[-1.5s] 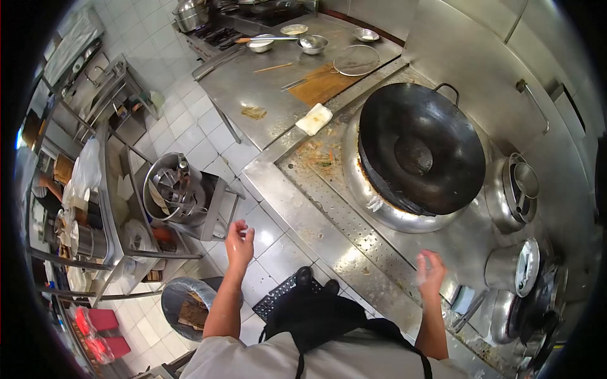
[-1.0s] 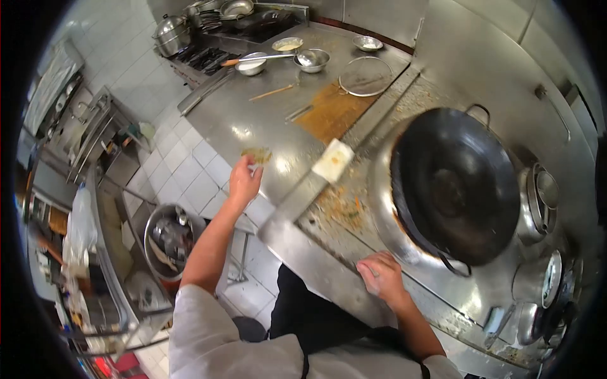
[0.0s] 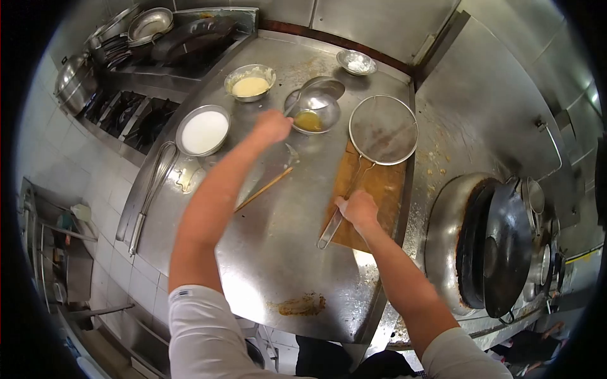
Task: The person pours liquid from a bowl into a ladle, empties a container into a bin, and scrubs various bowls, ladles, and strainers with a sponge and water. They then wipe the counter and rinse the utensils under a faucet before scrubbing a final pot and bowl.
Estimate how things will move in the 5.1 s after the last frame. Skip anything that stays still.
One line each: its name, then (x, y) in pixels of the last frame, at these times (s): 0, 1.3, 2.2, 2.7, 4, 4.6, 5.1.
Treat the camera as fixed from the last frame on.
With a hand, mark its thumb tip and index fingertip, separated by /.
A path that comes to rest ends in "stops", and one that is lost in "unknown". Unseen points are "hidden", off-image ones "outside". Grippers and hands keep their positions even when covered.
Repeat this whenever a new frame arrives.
steel ladle with wooden handle: (296, 104) (275, 176) (240, 227) (287, 188) (395, 245) (406, 288) (404, 299)
wire mesh strainer: (379, 137) (365, 115) (376, 98) (399, 123) stops
steel bowl with yellow batter: (250, 83) (250, 83) (250, 83) (250, 83) (307, 131) outside outside
steel bowl with oil residue: (312, 112) (301, 124) (319, 161) stops
left hand: (291, 121)/(277, 122) (275, 178)/(271, 178) (247, 233)/(247, 230) (295, 191)/(299, 183) (283, 147)/(288, 145) outside outside
right hand: (337, 198)/(355, 200) (421, 201)/(416, 171) (419, 193)/(415, 162) (333, 226)/(334, 214) (402, 309)/(400, 305) (416, 320)/(410, 310) (407, 323)/(405, 325)

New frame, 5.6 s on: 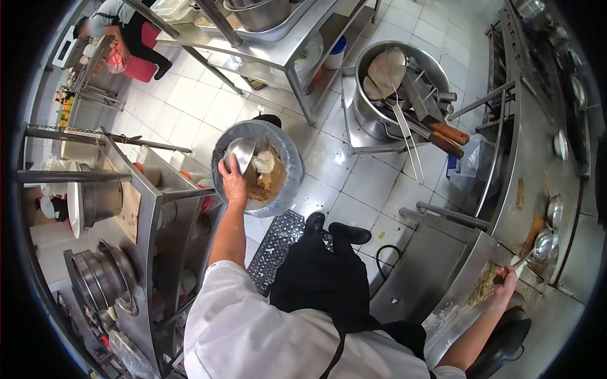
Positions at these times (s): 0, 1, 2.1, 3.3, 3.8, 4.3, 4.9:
steel ladle with wooden handle: (525, 260) (525, 234) (525, 234) (525, 234) (525, 234) (525, 234) (532, 243)
steel bowl with yellow batter: (241, 156) (254, 176) (568, 269) (576, 244) (463, 343) outside outside
steel bowl with oil residue: (555, 210) (555, 210) (555, 210) (564, 220) (452, 328) (410, 368) (394, 377)
shallow steel bowl with white residue: (554, 242) (554, 242) (554, 242) (571, 225) hidden hidden hidden
left hand: (236, 174)/(232, 153) (247, 194)/(252, 188) (562, 211)/(552, 206) (560, 218)/(563, 207) (449, 326)/(457, 323) (519, 242)/(524, 230) (520, 236)/(519, 226)
right hand: (510, 265)/(508, 267) (493, 329)/(496, 329) (554, 277)/(555, 273) (567, 259)/(566, 255) (448, 355)/(449, 352) outside outside

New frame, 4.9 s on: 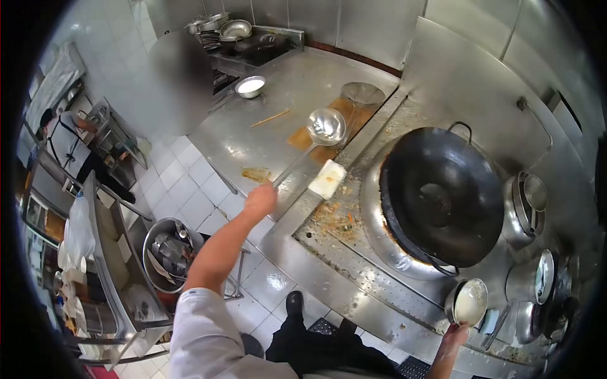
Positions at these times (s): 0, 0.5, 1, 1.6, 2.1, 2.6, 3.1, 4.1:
steel ladle with wooden handle: (299, 161) (484, 245) (474, 277) (457, 289) stops
wire mesh strainer: (362, 97) (362, 97) (362, 97) (362, 97) (362, 97) (358, 95) (400, 138) (491, 274)
steel bowl with yellow batter: (469, 302) (490, 297) (505, 292) stops
steel bowl with oil residue: (454, 305) (477, 296) hidden hidden hidden hidden hidden (506, 313)
left hand: (276, 191)/(268, 191) (433, 310)/(429, 301) (451, 307)/(450, 299) (328, 273)/(310, 243) (266, 128)/(253, 126) (338, 126)/(332, 128) (339, 109)/(335, 110) (458, 334)/(447, 336)
right hand: (464, 321)/(466, 317) (485, 313)/(486, 312) (491, 307)/(484, 304) (524, 323)/(510, 303) (470, 287)/(458, 272) (377, 194)/(382, 209) (472, 294)/(468, 299) (518, 325)/(520, 325)

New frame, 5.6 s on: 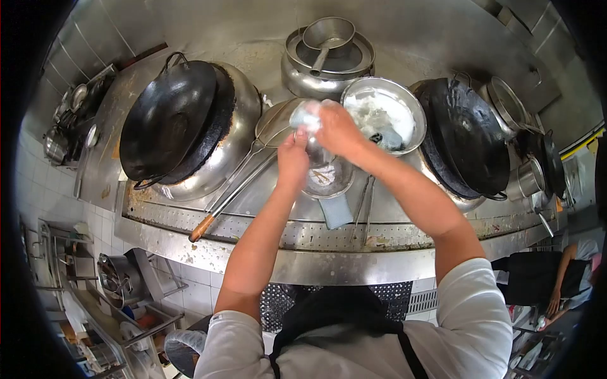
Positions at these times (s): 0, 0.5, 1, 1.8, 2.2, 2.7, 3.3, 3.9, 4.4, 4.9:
steel bowl with yellow batter: (308, 142) (260, 195) stops
shallow steel bowl with white residue: (328, 176) (328, 176) (317, 171) (317, 172) (319, 173) (319, 173) (319, 173) (319, 173) (325, 173) (325, 168)
blue sponge: (336, 210) (336, 210) (336, 210) (336, 210) (336, 210) (336, 210) (336, 210) (336, 211) (384, 112) (360, 103)
soapy scouring pad: (305, 117) (371, 104) (382, 130) stops
left hand: (302, 131)/(312, 138) (267, 226)/(265, 224) (314, 199)/(299, 187) (289, 198)/(305, 196) (228, 243)/(232, 230) (187, 334)/(185, 331) (181, 354)/(182, 356) (317, 225)/(320, 215) (343, 197)/(341, 190) (337, 167)/(334, 164)
right hand: (306, 119)/(309, 108) (362, 111)/(370, 96) (319, 183)/(320, 177) (314, 194)/(310, 189) (238, 252)/(237, 247) (184, 344)/(176, 342) (262, 273)/(264, 267) (337, 220)/(347, 203) (386, 118)/(386, 105) (351, 106)/(347, 93)

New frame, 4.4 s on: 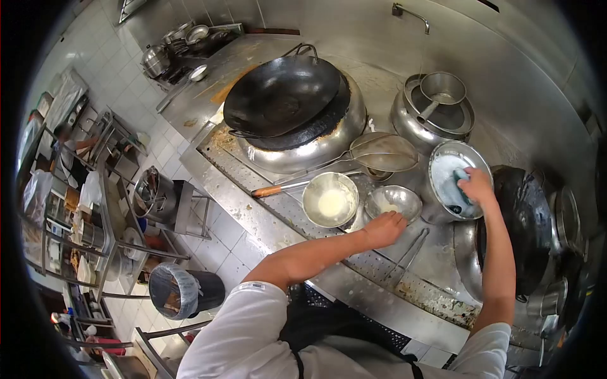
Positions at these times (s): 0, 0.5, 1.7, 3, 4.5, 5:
steel bowl with oil residue: hidden hidden (399, 226) (409, 222) (401, 244) (396, 232)
shallow steel bowl with white residue: (393, 206) (394, 202) (358, 223) (354, 205) stops
blue sponge: (462, 177) (447, 159) (411, 231) (393, 233) (402, 239) (384, 234)
left hand: (397, 232)/(399, 226) (405, 205)/(404, 201) (338, 244)/(342, 245) (385, 222)/(399, 200) (382, 249)/(383, 238) (386, 263)/(385, 249)
right hand: (462, 183)/(466, 172) (440, 157)/(441, 147) (405, 236)/(414, 223) (377, 228)/(387, 210) (394, 249)/(398, 229) (380, 244)/(389, 221)

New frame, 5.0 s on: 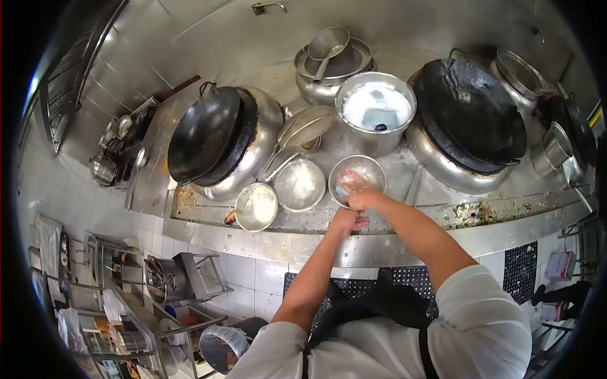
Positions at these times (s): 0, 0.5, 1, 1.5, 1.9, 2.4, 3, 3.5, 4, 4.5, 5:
steel bowl with oil residue: (357, 182) (372, 190) (361, 180) (351, 189) (340, 190) (336, 184) (364, 181) stops
shallow steel bowl with white residue: (300, 185) (300, 185) (300, 185) (300, 185) (300, 185) (300, 185) (300, 185) (306, 177) (300, 177) (307, 181) (318, 185)
blue sponge: (343, 189) (357, 212) (358, 190) (353, 164) (358, 166) (364, 162) (401, 150) (344, 159) (306, 165) (307, 196) (305, 183)
left hand: (363, 213)/(358, 202) (347, 209)/(351, 199) (347, 186)/(351, 189) (333, 184)/(333, 189) (319, 186)/(324, 191) (309, 192)/(322, 180) (338, 201)/(323, 195) (304, 194)/(292, 179) (293, 193)/(283, 174) (299, 192)/(298, 187) (307, 200)/(308, 193)
right hand: (345, 199)/(341, 177) (356, 222)/(355, 205) (357, 198)/(358, 179) (345, 172)/(348, 161) (348, 175)/(349, 165) (362, 162)/(358, 168) (391, 153)/(402, 140) (373, 106)/(372, 92) (314, 178)/(302, 163) (308, 197)/(301, 181) (311, 193)/(302, 176)

